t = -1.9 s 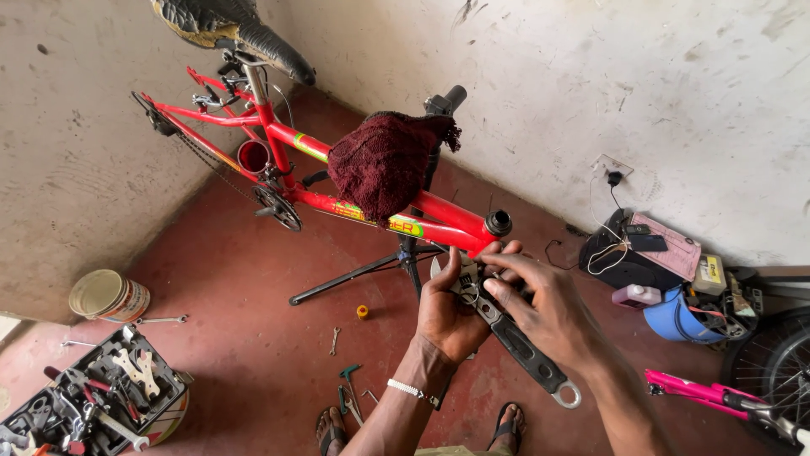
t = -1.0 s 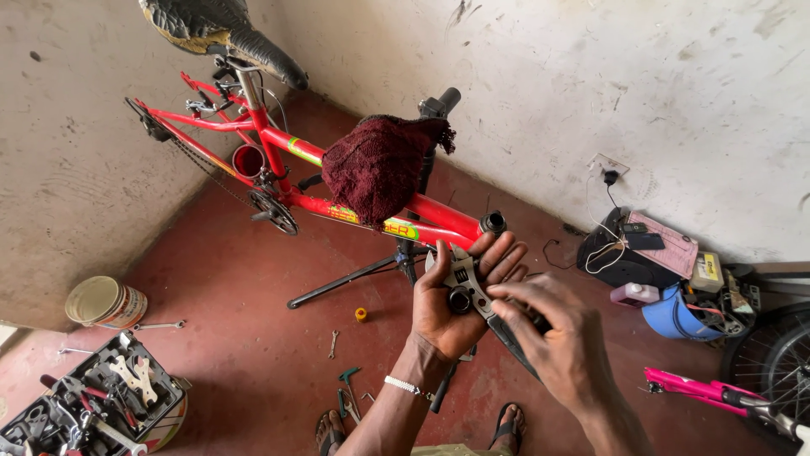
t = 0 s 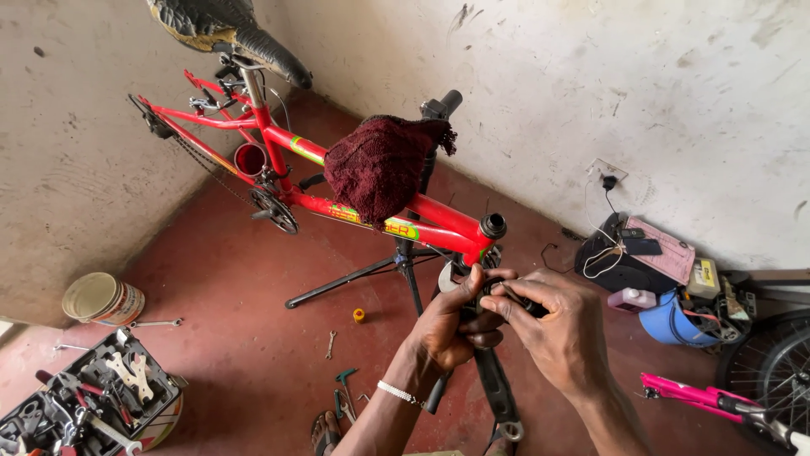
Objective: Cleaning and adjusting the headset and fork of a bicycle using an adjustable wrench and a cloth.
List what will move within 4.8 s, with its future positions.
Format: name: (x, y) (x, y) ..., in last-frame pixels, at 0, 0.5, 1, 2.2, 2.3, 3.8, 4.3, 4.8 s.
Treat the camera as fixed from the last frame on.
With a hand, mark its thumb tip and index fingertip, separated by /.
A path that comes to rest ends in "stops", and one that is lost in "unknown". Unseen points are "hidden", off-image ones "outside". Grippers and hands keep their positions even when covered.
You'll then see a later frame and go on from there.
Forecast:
adjustable wrench with black grip: (485, 353) (474, 342) (476, 345) (442, 341) (450, 331) (517, 293) (526, 312) (510, 323)
small dark headset ring: (491, 291) (480, 279) (481, 283) (408, 329) (410, 326) (482, 293) (482, 288) hidden
left hand: (474, 266)/(506, 275) (459, 272)/(483, 255) (450, 265)/(476, 264) (349, 273)/(432, 245) (347, 272)/(435, 245) (464, 294)/(475, 268) (459, 285)/(476, 269) (480, 287)/(482, 326)
right hand: (492, 304)/(495, 286) (535, 264)/(517, 279) (524, 283)/(515, 281) (444, 340)/(447, 346) (443, 338)/(451, 338) (496, 294)/(498, 297) (521, 308)/(496, 294) (504, 305)/(494, 271)

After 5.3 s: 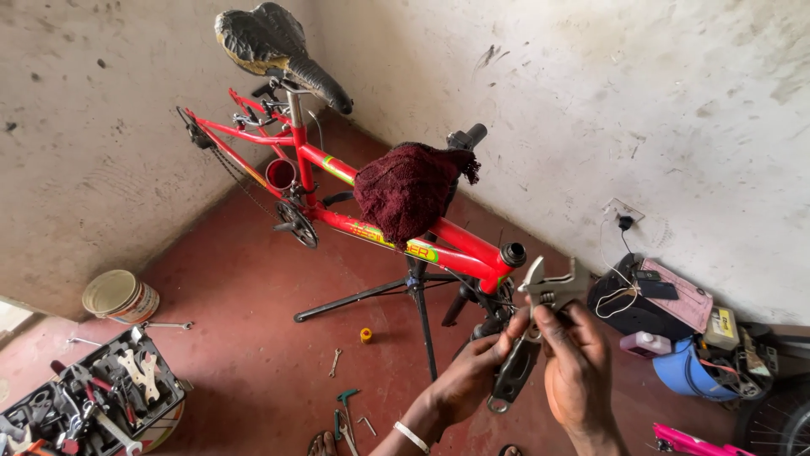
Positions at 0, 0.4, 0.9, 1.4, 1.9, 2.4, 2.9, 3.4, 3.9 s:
adjustable wrench with black grip: (529, 336) (528, 346) (512, 336) (523, 334) (522, 334) (522, 333) (528, 332) (528, 326) (522, 323)
left hand: (507, 340)/(530, 345) (422, 291)/(450, 304) (452, 288)/(469, 281) (457, 282)/(469, 291) (466, 261)/(484, 285) (460, 268)/(478, 283) (463, 267)/(478, 280) (475, 262)/(494, 277) (467, 263)/(496, 276)
right hand: (542, 315)/(526, 301) (529, 298)/(521, 305) (521, 273)/(505, 285) (522, 270)/(507, 286) (531, 260)/(505, 289) (526, 266)/(509, 280) (530, 258)/(510, 285) (526, 259)/(509, 275) (529, 256)/(510, 275)

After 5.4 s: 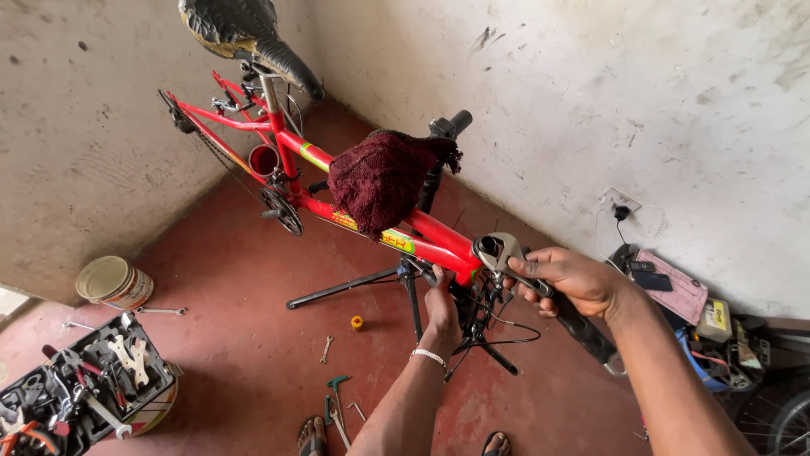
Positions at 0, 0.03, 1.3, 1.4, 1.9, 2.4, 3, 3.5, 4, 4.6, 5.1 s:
adjustable wrench with black grip: (552, 299) (552, 300) (504, 341) (482, 334) (431, 309) (491, 334) (550, 302) (573, 278) (453, 328) (417, 285) (476, 331)
left hand: (435, 264)/(464, 285) (435, 264)/(464, 286) (434, 269)/(471, 278) (432, 265)/(469, 287) (434, 287)/(438, 270) (449, 258)/(476, 279) (440, 263)/(459, 284) (437, 262)/(453, 282) (430, 273)/(453, 283) (434, 270)/(436, 260) (426, 268)/(458, 283)
right hand: (511, 260)/(526, 278) (511, 260)/(527, 278) (500, 291)/(491, 299) (491, 282)/(481, 288) (473, 266)/(461, 274) (489, 274)/(488, 286) (514, 268)/(524, 277) (529, 258)/(539, 256) (475, 282)/(467, 283) (458, 262)/(439, 267) (482, 288)/(474, 293)

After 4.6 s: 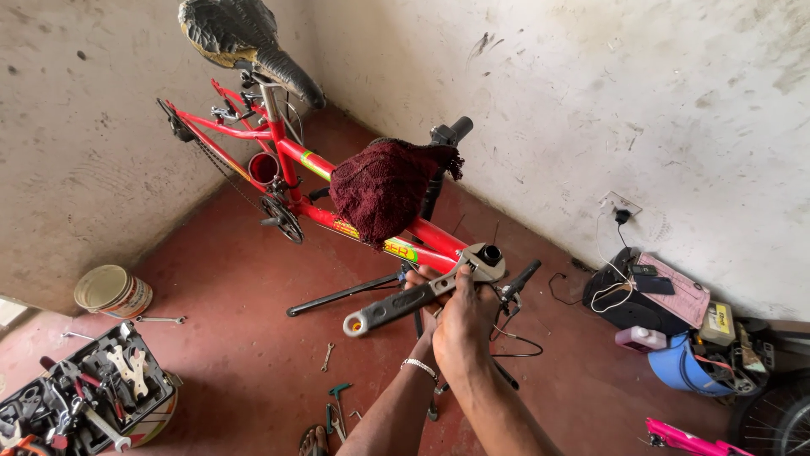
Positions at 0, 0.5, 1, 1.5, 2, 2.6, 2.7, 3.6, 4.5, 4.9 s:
adjustable wrench with black grip: (424, 294) (484, 340) (504, 358) (434, 309) (472, 337) (523, 344) (519, 349) (449, 328) (552, 233) (578, 268)
left hand: (438, 276)/(440, 267) (430, 274)/(463, 290) (438, 277)/(460, 287) (465, 269)/(486, 285) (430, 277)/(452, 290) (433, 278)/(454, 293) (432, 278)/(453, 292) (428, 311)/(431, 308) (442, 268)/(456, 291) (434, 275)/(455, 290)
right hand: (465, 271)/(446, 276) (490, 296)/(481, 301) (509, 307)/(499, 308) (468, 267)/(459, 274) (482, 283)/(471, 290) (512, 296)/(498, 303) (509, 299)/(494, 306) (476, 279)/(457, 291) (523, 249)/(520, 250) (549, 254)/(551, 276)

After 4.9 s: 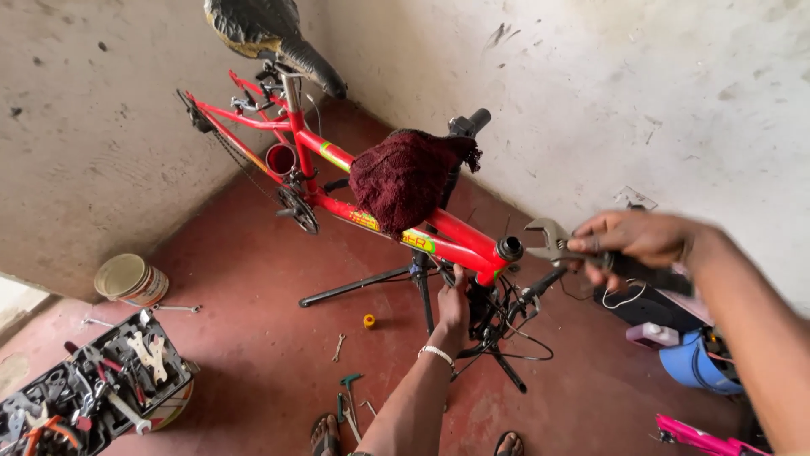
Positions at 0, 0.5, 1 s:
adjustable wrench with black grip: (605, 260) (475, 322) (470, 318)
right hand: (576, 246)/(576, 268) (501, 271)/(482, 280) (501, 269)/(483, 279)

